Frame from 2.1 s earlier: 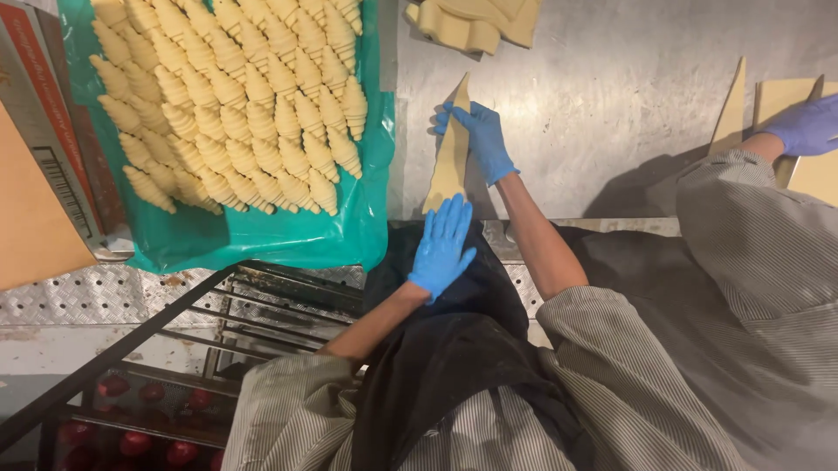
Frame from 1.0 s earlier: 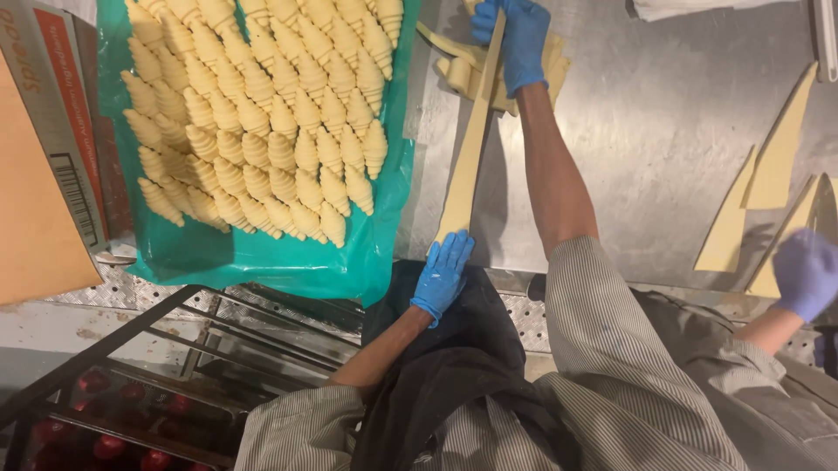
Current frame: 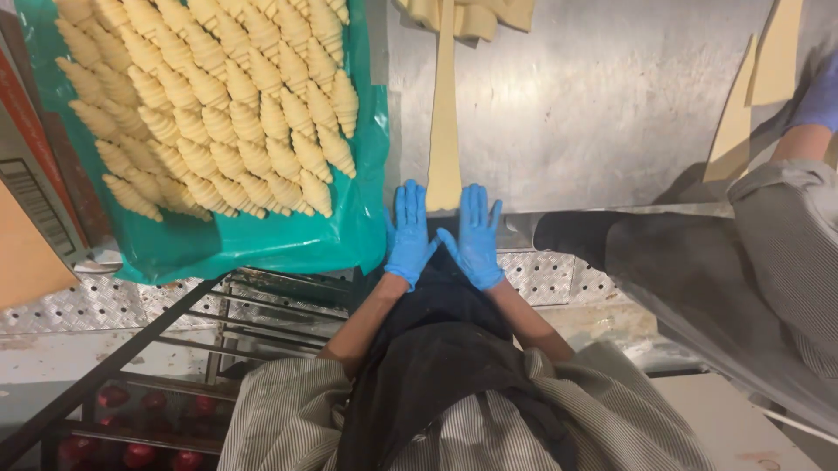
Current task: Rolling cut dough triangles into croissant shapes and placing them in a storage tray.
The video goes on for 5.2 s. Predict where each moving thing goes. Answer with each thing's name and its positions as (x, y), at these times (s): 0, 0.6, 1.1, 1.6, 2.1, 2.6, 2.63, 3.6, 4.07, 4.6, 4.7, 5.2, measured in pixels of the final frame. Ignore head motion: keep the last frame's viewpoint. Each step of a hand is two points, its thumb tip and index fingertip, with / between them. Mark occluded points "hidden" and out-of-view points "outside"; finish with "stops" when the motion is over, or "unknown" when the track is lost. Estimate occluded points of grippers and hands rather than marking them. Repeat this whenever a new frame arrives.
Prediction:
dough triangle for a croissant: (444, 131) (442, 150) (439, 150) (439, 139) (438, 129) (439, 126) (439, 125) (439, 142) (432, 141) (428, 154) (432, 150) (431, 200)
left hand: (443, 238)/(417, 188) (433, 257)/(440, 218) (437, 246)/(440, 210) (432, 234)/(438, 198) (434, 218)/(439, 176) (449, 223)/(444, 165) (450, 223)/(445, 164) (442, 180)/(442, 165) (433, 181)/(430, 167) (425, 173)/(430, 144) (427, 170)/(423, 141) (412, 208)/(417, 180)
right hand: (442, 228)/(468, 190) (436, 252)/(448, 215) (435, 248)/(446, 210) (434, 238)/(444, 198) (435, 219)/(445, 178) (441, 206)/(449, 165) (441, 206)/(449, 165) (446, 182)/(445, 164) (439, 182)/(438, 162) (432, 183)/(455, 125) (424, 188)/(450, 107) (424, 231)/(386, 152)

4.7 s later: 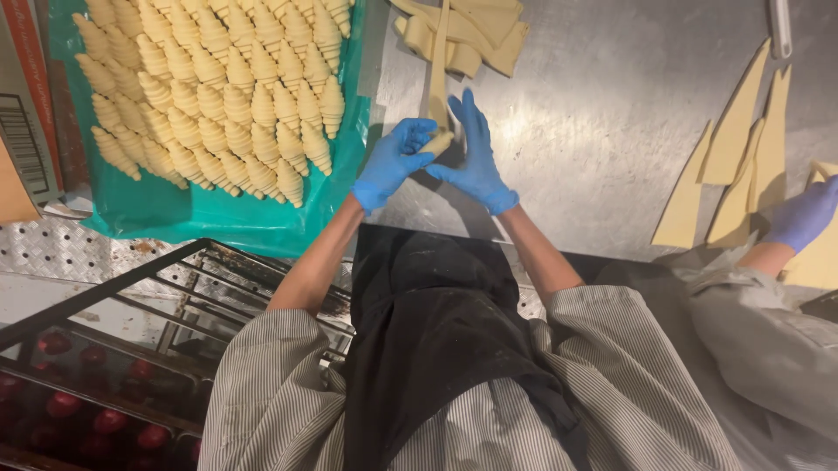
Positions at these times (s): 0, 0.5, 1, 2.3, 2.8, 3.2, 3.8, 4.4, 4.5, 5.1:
dough triangle for a croissant: (437, 139) (429, 175) (451, 208) (449, 226) (448, 228) (453, 223) stops
left hand: (431, 155)/(431, 127) (414, 177)/(423, 152) (439, 223)/(444, 176) (442, 239)/(450, 199) (443, 240)/(451, 201) (439, 234)/(449, 196) (441, 237)/(455, 201) (442, 238)/(456, 196) stops
right hand: (425, 169)/(464, 94) (426, 192)/(401, 109) (461, 228)/(438, 150) (455, 244)/(434, 168) (461, 242)/(442, 165) (464, 237)/(448, 161) (466, 238)/(449, 162) (467, 238)/(457, 160) (466, 238)/(455, 160) (471, 236)/(463, 158)

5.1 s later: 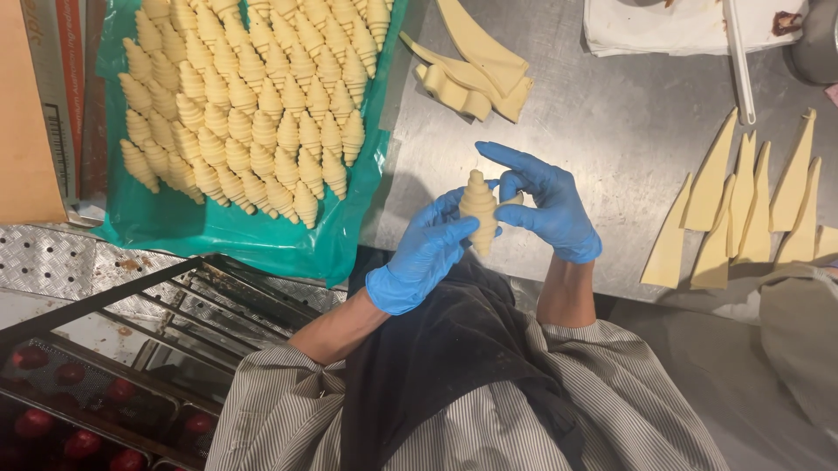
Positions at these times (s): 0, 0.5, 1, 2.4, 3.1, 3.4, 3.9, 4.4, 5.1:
dough triangle for a croissant: (478, 211) (489, 205) (499, 204) (467, 196) (172, 230) (186, 200) (156, 189) (153, 185) (228, 223)
left hand: (468, 220)/(480, 189) (465, 218)/(473, 187) (466, 216)/(474, 176) (467, 212)/(474, 178) (340, 208)/(343, 181) (305, 212)/(287, 195) (304, 210)/(294, 191) (298, 209)/(288, 190) (318, 211)/(317, 190)
right hand: (493, 217)/(488, 149) (494, 217)/(492, 149) (498, 212)/(501, 146) (494, 196)/(495, 137) (374, 192)/(361, 193) (331, 190)/(331, 189) (310, 204)/(328, 198) (307, 209)/(330, 205) (508, 99)/(518, 89)

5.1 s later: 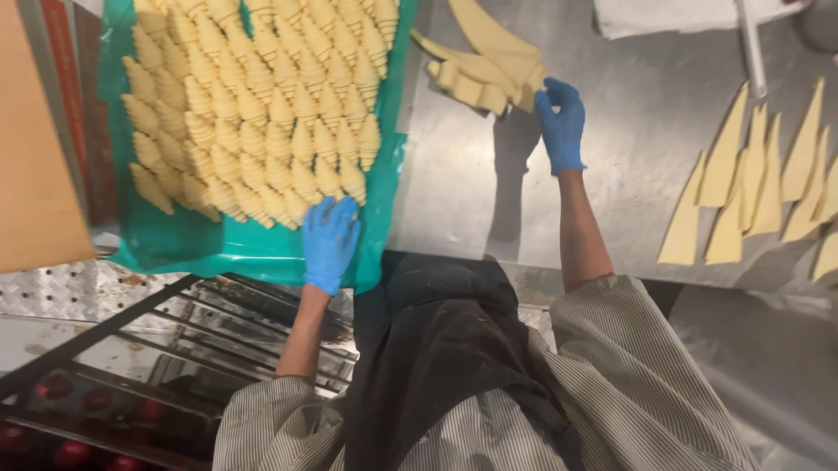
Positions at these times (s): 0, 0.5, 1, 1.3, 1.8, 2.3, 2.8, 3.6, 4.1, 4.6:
dough triangle for a croissant: (499, 46) (480, 25) (491, 60) (441, 184) (435, 227) (430, 218) (435, 207) (374, 173) (421, 184) (494, 164)
flat dough triangle: hidden hidden hidden hidden (444, 234) (448, 213) (448, 200) (452, 94) (455, 28) (455, 28)
left hand: (356, 223)/(354, 203) (435, 242)/(437, 229) (467, 179)/(450, 179) (444, 178)/(451, 185) (439, 230)/(434, 226) (424, 221)/(433, 225) (428, 205)/(419, 208) (352, 188)/(348, 187) (415, 195)/(401, 189) (458, 215)/(453, 217)
right hand: (536, 93)/(545, 81) (502, 43)/(524, 27) (492, 80)/(524, 21) (448, 201)/(466, 143) (443, 231)/(441, 188) (439, 227)/(441, 200) (462, 190)/(452, 185) outside (467, 174)/(436, 202) (507, 120)/(483, 117)

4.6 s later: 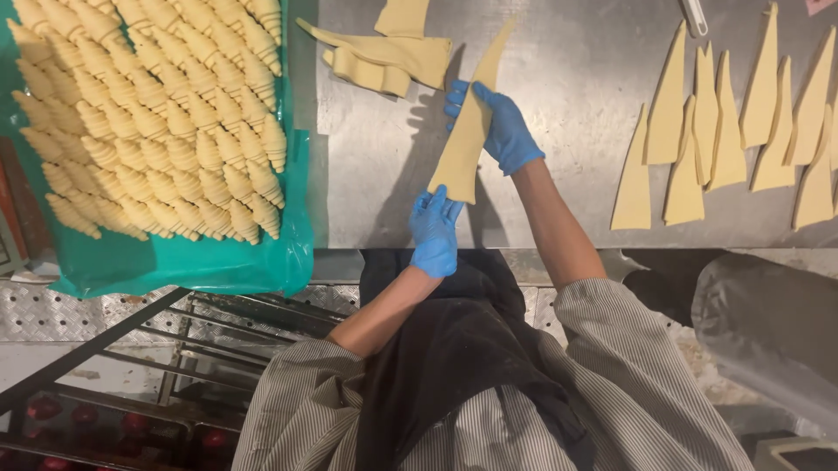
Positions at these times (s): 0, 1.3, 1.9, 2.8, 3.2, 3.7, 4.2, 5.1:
dough triangle for a croissant: (469, 133) (472, 112) (477, 85) (480, 123) (466, 147) (459, 146) stops
left hand: (440, 191)/(435, 194) (473, 237)/(463, 185) (477, 237)/(464, 185) (459, 244)/(444, 177) (450, 273)/(448, 205) (451, 265)/(445, 198) (454, 258)/(448, 191) (456, 250)/(450, 185)
right hand: (478, 85)/(455, 85) outside outside (462, 214)/(492, 183) (444, 245)/(459, 209) (438, 232)/(453, 198) (441, 226)/(455, 191) (445, 221)/(457, 186)

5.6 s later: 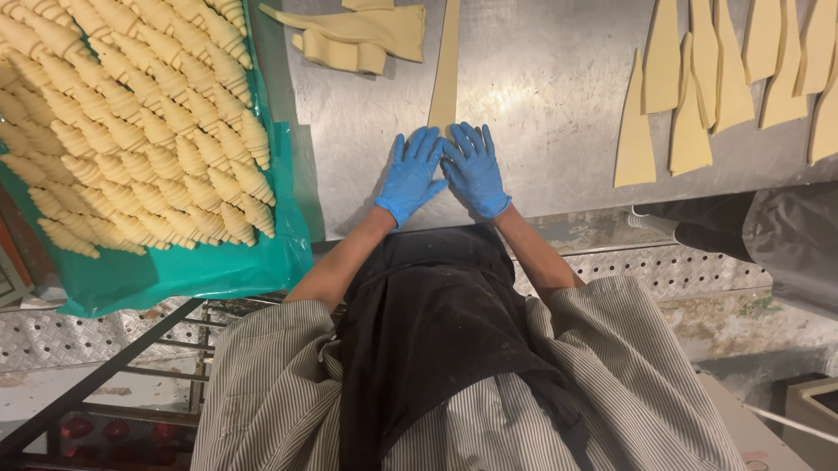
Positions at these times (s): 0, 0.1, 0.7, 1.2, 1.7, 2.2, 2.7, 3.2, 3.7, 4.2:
dough triangle for a croissant: (444, 102) (444, 113) (445, 119) (446, 115) (452, 110) (458, 106) (477, 156) (478, 186) stops
left hand: (446, 184)/(441, 138) (436, 171)/(443, 138) (438, 154)/(440, 137) (442, 144)/(446, 128) (444, 129)/(465, 89) (443, 106)/(453, 86) (459, 160)/(470, 127) (464, 199)/(477, 160) (461, 202)/(469, 165) (468, 207)/(478, 168)
right hand: (444, 164)/(443, 139) (444, 162)/(442, 140) (444, 156)/(448, 134) (446, 147)/(450, 123) (448, 137)/(461, 100) (463, 121)/(464, 30) (477, 176)/(456, 80) (479, 208)/(449, 123) (483, 218)/(457, 124) (486, 221)/(457, 133)

